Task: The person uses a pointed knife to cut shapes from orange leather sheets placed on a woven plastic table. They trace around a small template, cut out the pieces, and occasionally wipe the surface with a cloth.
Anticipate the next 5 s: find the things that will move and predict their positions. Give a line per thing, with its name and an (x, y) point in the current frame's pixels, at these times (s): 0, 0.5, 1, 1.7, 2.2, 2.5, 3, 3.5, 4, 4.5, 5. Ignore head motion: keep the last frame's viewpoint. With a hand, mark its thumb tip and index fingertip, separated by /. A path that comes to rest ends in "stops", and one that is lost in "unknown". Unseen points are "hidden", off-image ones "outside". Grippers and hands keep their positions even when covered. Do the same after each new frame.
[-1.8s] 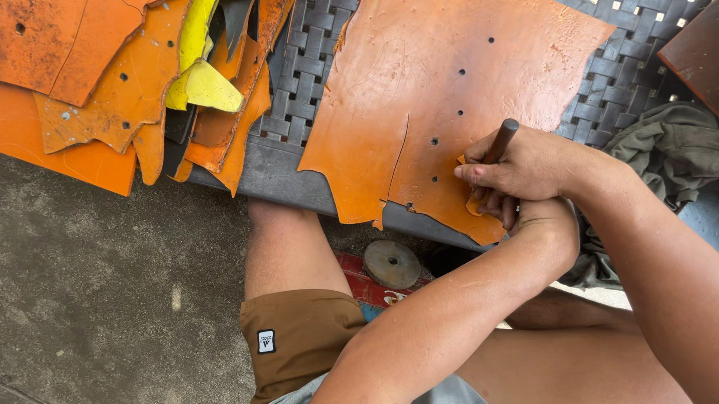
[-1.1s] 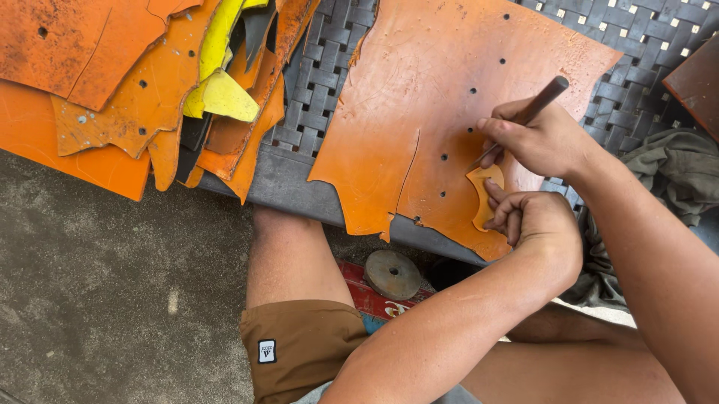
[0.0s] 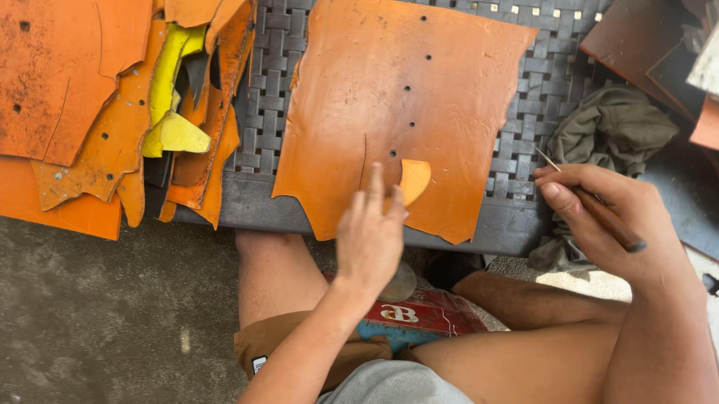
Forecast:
wooden-handled pointed awl: (595, 208) (575, 204) (548, 218) (496, 220) (488, 216) (487, 216) (501, 216) (547, 202) (502, 208) (479, 195) (482, 193)
small curved orange template: (413, 180) (412, 202) (442, 202) (455, 202) (453, 201) (454, 203) (453, 205) (439, 196) (457, 194) (462, 193) (456, 197)
left hand: (407, 216)/(394, 187) (383, 184)/(390, 169) (425, 215)/(436, 183) (421, 222)/(426, 191) (415, 219)/(434, 209) (418, 219)/(434, 212) (457, 240)/(434, 209) (410, 195)/(440, 160) (443, 217)/(455, 178) (448, 231)/(428, 200) (444, 234)/(436, 204)
right hand: (550, 191)/(546, 180) (539, 185)/(541, 177) (518, 197)/(521, 192) (478, 219)/(487, 207) (474, 223)/(482, 203) (470, 226)/(482, 202) (479, 211)/(493, 196) (512, 193)/(531, 186) (481, 207)/(492, 191) (450, 198)/(483, 179) (446, 192)/(481, 179)

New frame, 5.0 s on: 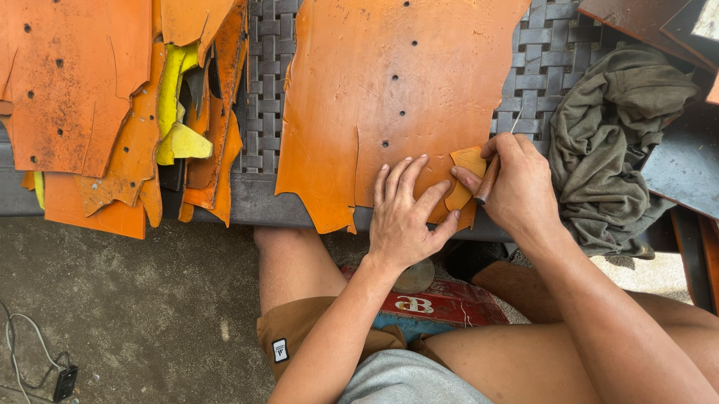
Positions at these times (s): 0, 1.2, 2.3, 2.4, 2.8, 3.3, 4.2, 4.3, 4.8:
wooden-handled pointed awl: (492, 171) (521, 159) (511, 165) (512, 168) (512, 169) (513, 170) (506, 214) (565, 199) (712, 162)
small curved orange template: (465, 177) (464, 182) (464, 191) (463, 192) (465, 196) (465, 196) (436, 224) (477, 179) (603, 80)
left hand: (455, 216)/(446, 186) (458, 225)/(442, 203) (442, 222)/(435, 204) (441, 224)/(435, 206) (442, 227)/(435, 210) (442, 226)/(434, 208) (412, 292)/(398, 279) (359, 248)/(360, 268) (345, 231)/(363, 248)
right hand: (453, 172)/(491, 156) (483, 152)/(510, 145) (478, 169)/(501, 150) (479, 171)/(502, 152) (478, 175)/(501, 153) (479, 174)/(502, 155) (449, 229)/(481, 213) (501, 192)/(543, 185) (626, 94)/(696, 98)

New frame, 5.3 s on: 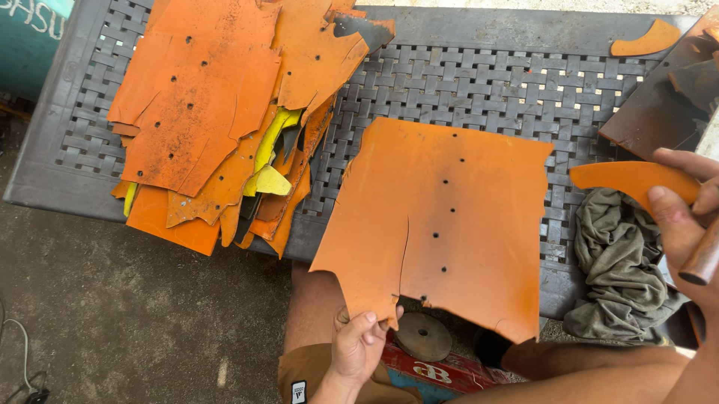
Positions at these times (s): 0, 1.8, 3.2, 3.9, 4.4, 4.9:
wooden-handled pointed awl: (702, 256) hidden outside (718, 234) (633, 216) (699, 216)
small curved orange template: (635, 178) (633, 213) (549, 257) (364, 246) (362, 191) outside
large squarish orange sheet with a row of holes: (442, 219) (185, 98) (177, 82) stops
jagged orange offcut with a long tail: hidden hidden outside (550, 75) (469, 92) outside
left hand: (371, 310)/(379, 307) (156, 184)/(135, 174) (497, 237)/(491, 251) (326, 213)/(358, 231) (354, 142)/(387, 153) outside
right hand: (662, 192)/(677, 194) (655, 170)/(643, 152) outside (636, 212)/(683, 231) (582, 191)/(615, 212) (641, 181)/(683, 215)

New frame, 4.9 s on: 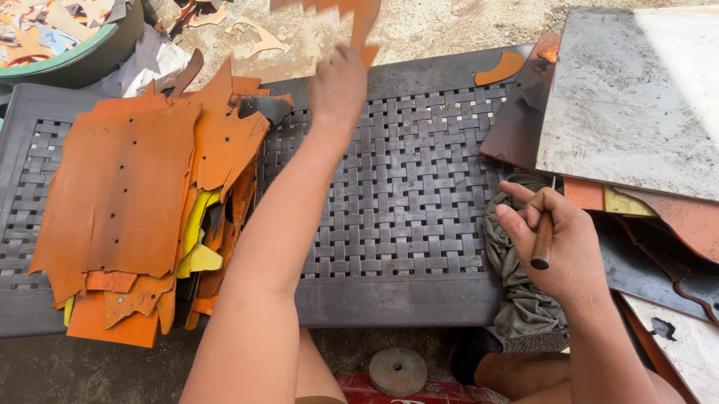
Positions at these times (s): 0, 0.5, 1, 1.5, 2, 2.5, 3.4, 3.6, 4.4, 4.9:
wooden-handled pointed awl: (545, 230) (562, 220) (514, 281) (548, 270) (370, 270) (370, 265) (457, 262) (458, 241) (436, 230) (440, 215)
small curved orange template: (366, 56) (288, 214) (321, 328) (310, 257) (303, 254) stops
jagged orange offcut with a long tail: (337, 9) (347, 109) (391, 258) (391, 258) (393, 228) (398, 222) (336, 261) (336, 261) (403, 217) (391, 223)
olive-green cloth: (519, 275) (519, 275) (527, 236) (510, 283) (399, 267) (414, 259) (348, 217) (339, 271) (374, 265) (258, 320)
left hand: (352, 77)/(341, 68) (309, 220)/(320, 215) (329, 327)/(329, 338) (337, 274)/(313, 245) (360, 295)/(350, 270) (364, 293)/(351, 255) (285, 289)/(281, 243) (313, 283)/(278, 234) (395, 249)/(387, 244) (198, 305)/(220, 313)
right hand: (499, 210)/(535, 231) (514, 199)/(546, 220) (506, 289)/(512, 267) (503, 258)/(525, 258) (355, 263)/(363, 255) (363, 251)/(366, 245) (395, 251)/(421, 262) (418, 205)/(422, 206) (430, 222)/(429, 201) (436, 213)/(439, 189)

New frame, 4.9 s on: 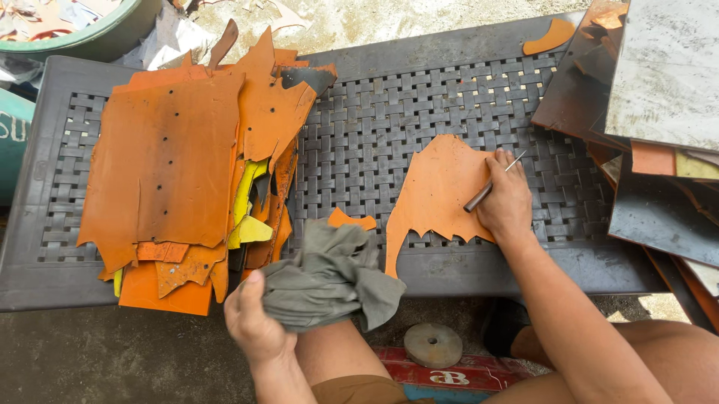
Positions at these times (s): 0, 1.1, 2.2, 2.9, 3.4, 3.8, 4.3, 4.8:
wooden-handled pointed awl: (490, 186) (479, 184) (509, 257) (497, 344) (493, 348) (474, 364) (505, 274) (495, 299)
small curved orange template: (351, 221) (351, 221) (351, 221) (351, 221) (351, 221) (351, 221) (349, 243) (392, 259)
jagged orange offcut with a long tail: (446, 191) (450, 187) (470, 229) (479, 229) (477, 235) (465, 237) (465, 241) (453, 243)
olive-green cloth: (329, 281) (414, 383) (329, 344) (491, 142) (524, 139) (404, 131) (351, 123) (351, 123)
left hand: (265, 265)/(287, 275) (417, 362)/(402, 333) (351, 281)/(324, 249) (468, 191)/(477, 165) (477, 187)/(489, 157) (405, 149)/(414, 122) (337, 256)/(342, 228) (389, 248)/(392, 231)
right hand: (486, 184)/(489, 159) (476, 173)/(482, 162) (487, 245)/(503, 230) (488, 332)/(495, 307) (481, 336)/(491, 314) (460, 352)/(471, 321) (472, 278)/(496, 241) (468, 288)/(483, 269)

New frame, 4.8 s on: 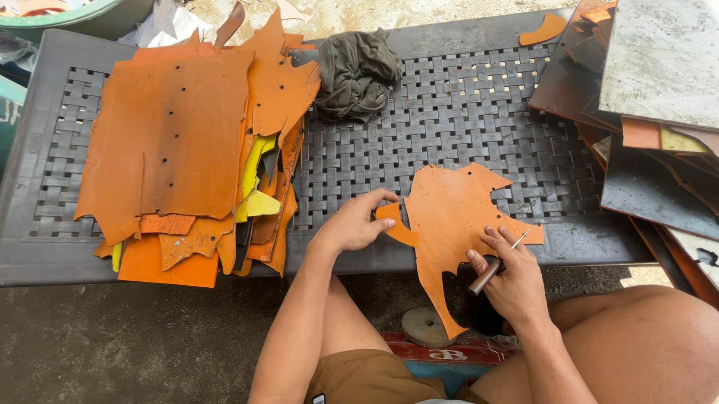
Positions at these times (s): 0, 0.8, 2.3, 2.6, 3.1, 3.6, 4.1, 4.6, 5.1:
wooden-handled pointed awl: (494, 266) (451, 234) (459, 234) (457, 233) (458, 233) (458, 233) (457, 234) (457, 233) (506, 208)
small curved orange template: (397, 227) (429, 207) (428, 201) stops
left hand: (393, 219)/(395, 203) (425, 235)/(424, 209) (425, 229)/(427, 204) (424, 229)/(425, 203) (409, 217)/(426, 204) (411, 218)/(427, 206) (425, 228)/(426, 207) (426, 228)/(426, 205) (423, 218)/(419, 221)
right hand: (468, 256)/(482, 239) (431, 240)/(437, 206) (432, 238)/(438, 212) (431, 238)/(436, 212) (431, 238)/(437, 214) (433, 236)/(439, 213) (431, 237)/(438, 214) (431, 236)/(438, 213) (473, 184)/(457, 187)

